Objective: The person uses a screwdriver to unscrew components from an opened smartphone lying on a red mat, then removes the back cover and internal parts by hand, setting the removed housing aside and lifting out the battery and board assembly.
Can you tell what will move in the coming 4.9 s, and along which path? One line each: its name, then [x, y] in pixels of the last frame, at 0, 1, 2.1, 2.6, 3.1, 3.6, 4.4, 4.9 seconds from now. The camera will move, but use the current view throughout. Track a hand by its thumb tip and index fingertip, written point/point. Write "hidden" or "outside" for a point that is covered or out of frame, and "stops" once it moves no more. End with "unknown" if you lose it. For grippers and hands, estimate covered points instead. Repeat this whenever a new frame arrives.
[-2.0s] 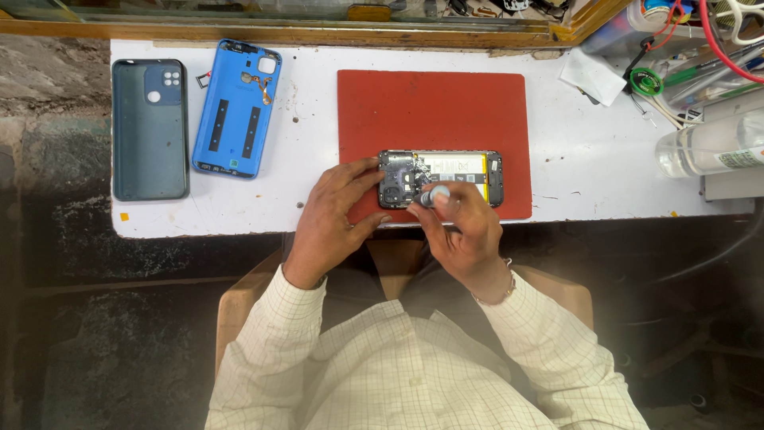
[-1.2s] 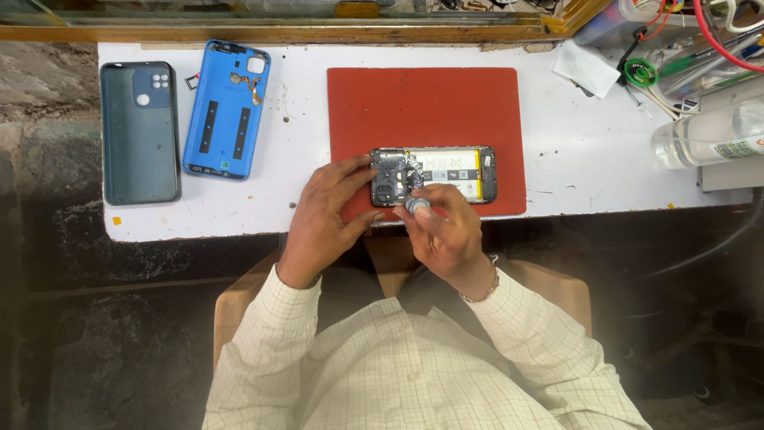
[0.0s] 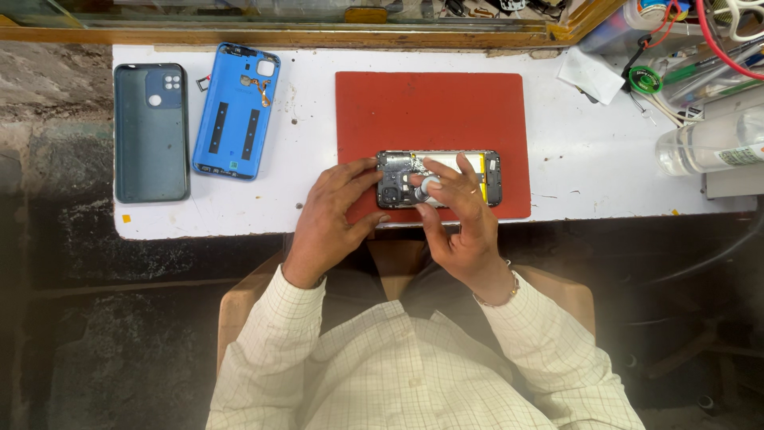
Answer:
grey precision screwdriver: [429, 188] [433, 186] [437, 188] [436, 195] [458, 191] [459, 188] [444, 175] [427, 172]
left hand: [384, 218]/[380, 174] [384, 220]/[378, 174] [384, 219]/[380, 174] [384, 218]/[380, 174] [395, 213]/[391, 182] [407, 199]/[408, 191] [382, 203]/[378, 176] [382, 203]/[379, 175]
right hand: [419, 202]/[431, 187] [426, 204]/[442, 186] [415, 200]/[446, 179] [425, 210]/[438, 183] [450, 204]/[490, 170] [446, 201]/[489, 166] [435, 189]/[464, 156] [418, 185]/[436, 146]

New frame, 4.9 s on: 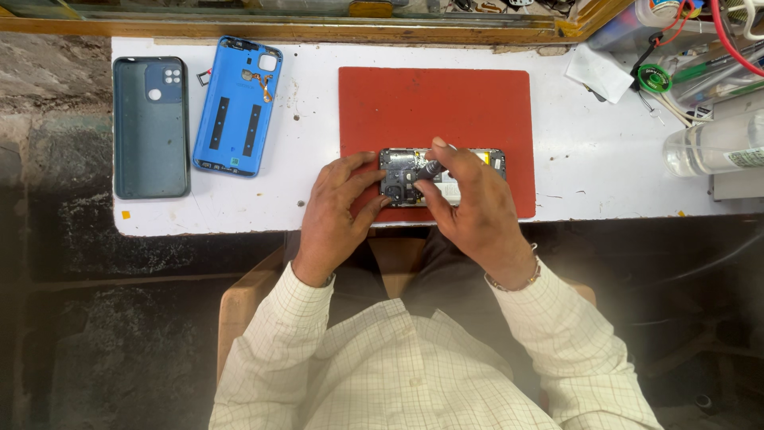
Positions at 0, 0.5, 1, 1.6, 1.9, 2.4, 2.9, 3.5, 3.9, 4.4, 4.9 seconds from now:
grey precision screwdriver: [431, 170] [434, 175] [438, 173] [452, 176] [427, 170] [420, 170] [436, 165] [434, 168] [442, 175] [455, 183] [432, 196]
left hand: [384, 200]/[381, 172] [385, 201]/[381, 173] [385, 201]/[382, 172] [386, 201]/[383, 172] [385, 201]/[383, 172] [385, 201]/[382, 173] [385, 202]/[382, 173] [385, 202]/[382, 172] [386, 201]/[383, 173] [386, 200]/[383, 173] [383, 201]/[382, 191]
right hand: [421, 183]/[441, 144] [424, 179]/[435, 167] [424, 179]/[432, 167] [433, 177]/[454, 169] [415, 174]/[427, 166] [415, 182]/[410, 161] [419, 176]/[430, 155] [421, 178]/[436, 151] [432, 185]/[438, 167] [451, 196]/[459, 187] [426, 209]/[432, 199]

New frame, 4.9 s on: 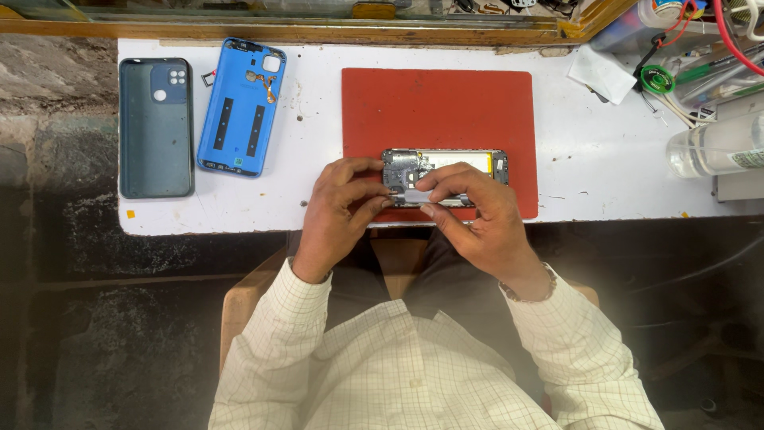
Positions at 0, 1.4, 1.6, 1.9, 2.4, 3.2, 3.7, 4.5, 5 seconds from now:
grey precision screwdriver: [434, 197] [420, 147] [430, 152] [429, 154] [431, 170] [431, 154] [449, 171] [435, 189] [435, 189]
left hand: [386, 202]/[385, 192] [389, 204]/[386, 177] [387, 205]/[386, 178] [396, 215]/[385, 158] [396, 213]/[383, 152] [397, 214]/[381, 150] [396, 210]/[383, 154] [383, 195]/[382, 188] [384, 197]/[384, 185]
right hand: [428, 210]/[435, 199] [410, 148]/[422, 138] [419, 159]/[422, 148] [412, 156]/[429, 147] [414, 167]/[427, 149] [420, 164]/[429, 140] [449, 180]/[445, 167] [435, 202]/[435, 191] [432, 204]/[435, 192]

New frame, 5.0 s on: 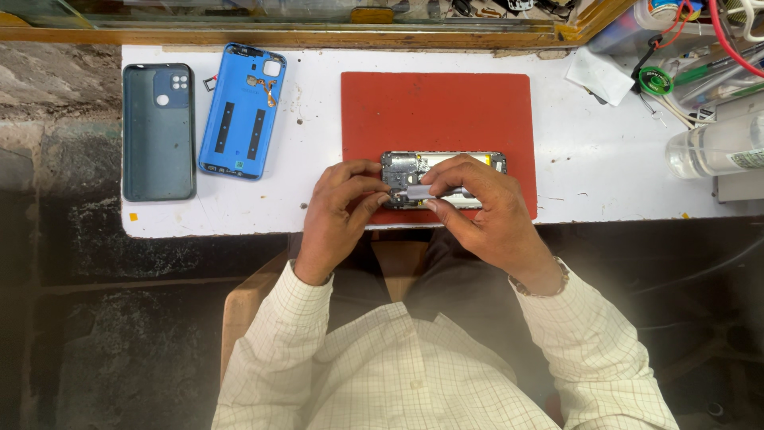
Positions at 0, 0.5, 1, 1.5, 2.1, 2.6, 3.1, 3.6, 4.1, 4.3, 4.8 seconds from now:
grey precision screwdriver: [434, 191] [468, 144] [457, 140] [453, 141] [418, 136] [424, 141] [432, 136] [444, 140] [459, 165] [473, 151] [463, 166]
left hand: [384, 199]/[384, 188] [392, 210]/[383, 164] [394, 213]/[381, 162] [395, 212]/[382, 163] [395, 211]/[382, 163] [393, 211]/[382, 162] [395, 211]/[382, 162] [394, 211]/[382, 160] [391, 204]/[382, 165] stops
right hand: [431, 206]/[434, 194] [457, 154]/[468, 134] [446, 152]/[455, 130] [441, 151]/[448, 129] [408, 140]/[417, 132] [411, 149]/[414, 117] [422, 150]/[423, 130] [423, 148]/[438, 127] [457, 176]/[463, 163] [467, 162]/[477, 147] [454, 172]/[461, 157]

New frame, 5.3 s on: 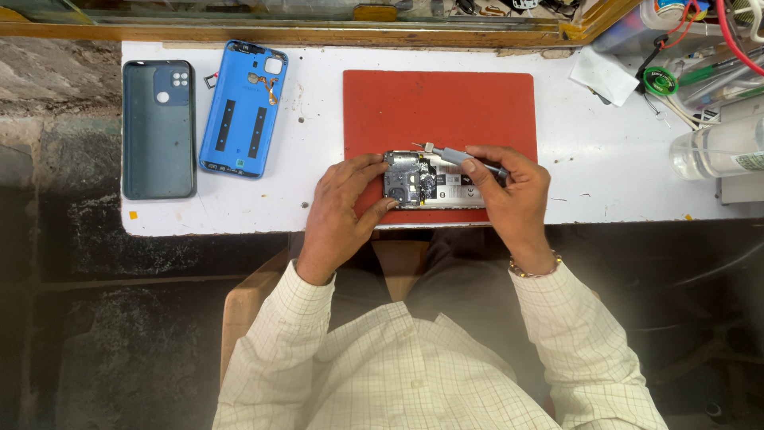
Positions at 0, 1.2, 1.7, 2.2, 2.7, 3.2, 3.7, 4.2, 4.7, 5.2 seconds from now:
grey precision screwdriver: [468, 161] [452, 204] [452, 204] [452, 204] [433, 203] hidden hidden hidden [447, 197] [436, 198]
left hand: [391, 202]/[384, 163] [390, 213]/[386, 159] [391, 213]/[387, 160] [390, 213]/[386, 160] [390, 213]/[386, 160] [389, 213]/[387, 160] [388, 211]/[385, 159] [390, 211]/[386, 160] [392, 211]/[387, 178] [389, 206]/[385, 196]
right hand: [465, 163]/[469, 148] [449, 215]/[447, 202] [447, 214]/[444, 204] [448, 213]/[445, 202] [424, 216]/[420, 195] [410, 212]/[400, 202] [407, 206]/[409, 179] [408, 208]/[423, 184] [448, 210]/[446, 201] [435, 211]/[438, 201]

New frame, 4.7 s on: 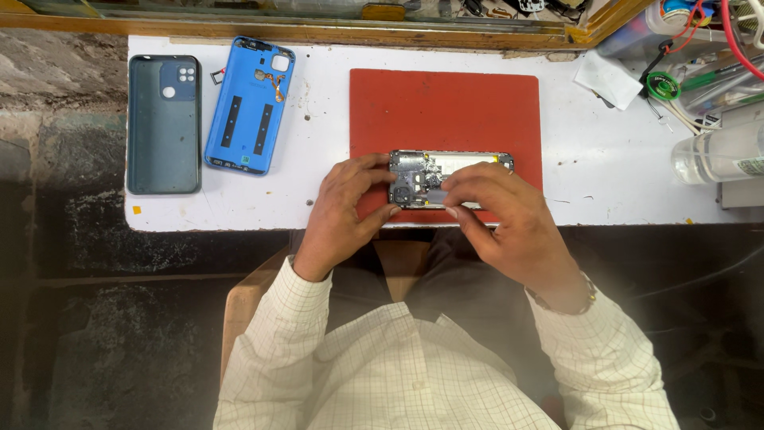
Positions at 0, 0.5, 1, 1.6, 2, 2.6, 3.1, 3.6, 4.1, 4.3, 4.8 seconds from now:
grey precision screwdriver: [451, 197] [440, 198] [440, 198] [447, 182] [437, 196] hidden hidden hidden hidden hidden [438, 193]
left hand: [395, 211]/[391, 178] [392, 206]/[388, 195] [393, 208]/[390, 191] [396, 214]/[387, 158] [397, 219]/[389, 157] [394, 217]/[389, 157] [394, 212]/[389, 167] [396, 212]/[392, 162] [392, 212]/[390, 159] [393, 212]/[389, 158] [396, 209]/[389, 178]
right hand: [452, 210]/[451, 202] [439, 211]/[442, 201] [437, 210]/[439, 196] [443, 193]/[445, 173] [429, 206]/[430, 188] [398, 211]/[413, 196] [389, 206]/[376, 176] [392, 211]/[388, 192] [392, 213]/[396, 190] [396, 207]/[405, 184] [439, 207]/[436, 198]

